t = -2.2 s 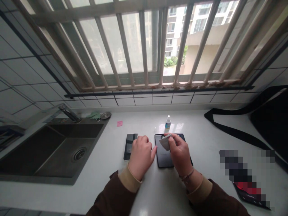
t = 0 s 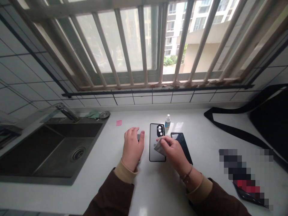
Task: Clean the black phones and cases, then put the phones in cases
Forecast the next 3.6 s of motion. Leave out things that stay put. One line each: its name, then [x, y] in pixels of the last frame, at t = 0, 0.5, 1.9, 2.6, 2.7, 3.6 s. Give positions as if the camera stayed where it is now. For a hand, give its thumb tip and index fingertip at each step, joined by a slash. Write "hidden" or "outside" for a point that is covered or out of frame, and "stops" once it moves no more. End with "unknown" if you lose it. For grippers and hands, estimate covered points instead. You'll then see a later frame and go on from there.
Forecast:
translucent black-rimmed phone case: [157, 142] [148, 149] [156, 162] [155, 160] [154, 158] [140, 146]
small grey cleaning cloth: [159, 147] [159, 145] [152, 144] [150, 146] [149, 148] [144, 161]
left hand: [143, 132]/[141, 129] [141, 130]/[150, 133] [148, 134]/[159, 135] [145, 133]/[156, 135] [144, 132]/[155, 134] [128, 128]/[137, 127]
right hand: [160, 139]/[156, 142] [161, 138]/[157, 139] [156, 147]/[150, 147] [155, 148]/[150, 149] [154, 150]/[149, 151] [149, 164]/[144, 165]

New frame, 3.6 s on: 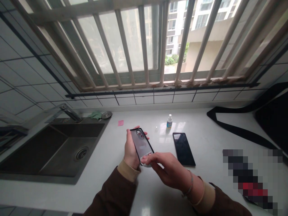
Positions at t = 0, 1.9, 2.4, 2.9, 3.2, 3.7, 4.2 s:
translucent black-rimmed phone case: [142, 146] [152, 152] [143, 145] [153, 154] [158, 160] [152, 152] [147, 145]
small grey cleaning cloth: [146, 161] [150, 147] [145, 157] [155, 143] [155, 141] [154, 142] [150, 147]
left hand: [130, 128]/[139, 128] [143, 130]/[149, 131] [134, 129]/[142, 129] unknown
right hand: [151, 165]/[146, 165] [155, 151]/[149, 147] [151, 162]/[145, 163] [158, 147]/[151, 143] [158, 146]/[151, 141] [160, 145]/[155, 145] [155, 150]/[152, 150]

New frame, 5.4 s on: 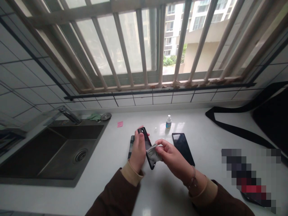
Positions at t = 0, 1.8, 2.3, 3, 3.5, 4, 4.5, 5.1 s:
translucent black-rimmed phone case: [147, 147] [158, 164] [157, 159] [142, 144] [144, 144] [152, 163] [152, 158] [151, 151]
small grey cleaning cloth: [153, 154] [157, 144] [157, 143] [153, 154] [154, 155] [159, 142] [162, 136] [158, 140]
left hand: [141, 135]/[144, 129] [153, 137]/[163, 142] [153, 137]/[159, 137] [133, 131]/[137, 126] [134, 129]/[143, 130] [162, 144]/[165, 151] [154, 138]/[162, 144] [146, 132]/[150, 135]
right hand: [155, 147]/[155, 147] [159, 146]/[151, 143] [163, 146]/[157, 148] [159, 154]/[153, 156] [155, 149]/[155, 150] [164, 144]/[156, 136] [165, 140]/[158, 135] [160, 143]/[153, 135]

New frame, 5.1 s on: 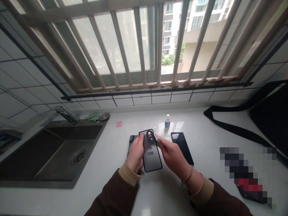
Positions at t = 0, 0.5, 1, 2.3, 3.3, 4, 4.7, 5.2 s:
translucent black-rimmed phone case: [150, 151] [140, 142] [141, 142] [152, 164] [153, 160] [141, 140] [138, 142] [141, 144]
small grey cleaning cloth: [157, 140] [154, 149] [158, 148] [161, 137] [156, 140] [151, 148] [156, 144] [153, 149]
left hand: [145, 132]/[149, 135] [127, 131]/[133, 130] [143, 134]/[141, 130] [157, 143]/[163, 150] [156, 136]/[157, 145] [136, 130]/[139, 130] [134, 133]/[136, 131] unknown
right hand: [159, 143]/[152, 134] [155, 147]/[147, 143] [156, 145]/[151, 144] [163, 138]/[159, 142] [162, 145]/[153, 138] [158, 155]/[148, 148] [158, 140]/[154, 139] [152, 146]/[149, 147]

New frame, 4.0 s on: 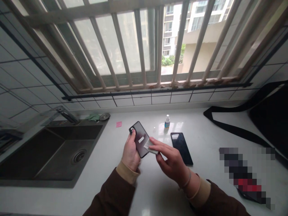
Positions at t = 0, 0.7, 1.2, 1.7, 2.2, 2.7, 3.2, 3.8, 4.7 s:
translucent black-rimmed phone case: [141, 140] [138, 142] [140, 144] [143, 146] [147, 151] [141, 145] [151, 157] [138, 144] [150, 158]
small grey cleaning cloth: [150, 148] [155, 144] [153, 149] [161, 135] [145, 149] [148, 159] [163, 132] [145, 153] [152, 141]
right hand: [157, 155]/[148, 148] [157, 140]/[153, 139] [151, 146]/[148, 147] [163, 138]/[159, 132] [152, 156]/[140, 149] [153, 161]/[144, 158] [164, 137]/[161, 130] [150, 159]/[141, 155] [158, 146]/[150, 137]

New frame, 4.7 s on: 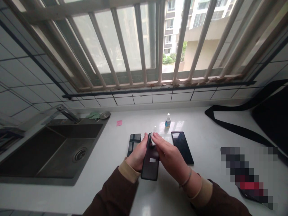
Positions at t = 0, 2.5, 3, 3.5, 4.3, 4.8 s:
translucent black-rimmed phone case: [151, 157] [136, 142] [133, 137] [148, 140] [153, 148] [153, 148]
small grey cleaning cloth: [153, 140] [154, 151] [151, 155] [153, 153] [157, 151] [169, 138]
left hand: [149, 133]/[160, 137] [134, 141]/[130, 128] [135, 131]/[122, 127] [148, 133]/[139, 126] [152, 142]/[157, 142] [154, 143]/[158, 143]
right hand: [159, 145]/[151, 136] [151, 146]/[146, 147] [150, 150]/[148, 153] [155, 147]/[149, 147] [160, 148]/[159, 153] [171, 136]/[170, 140]

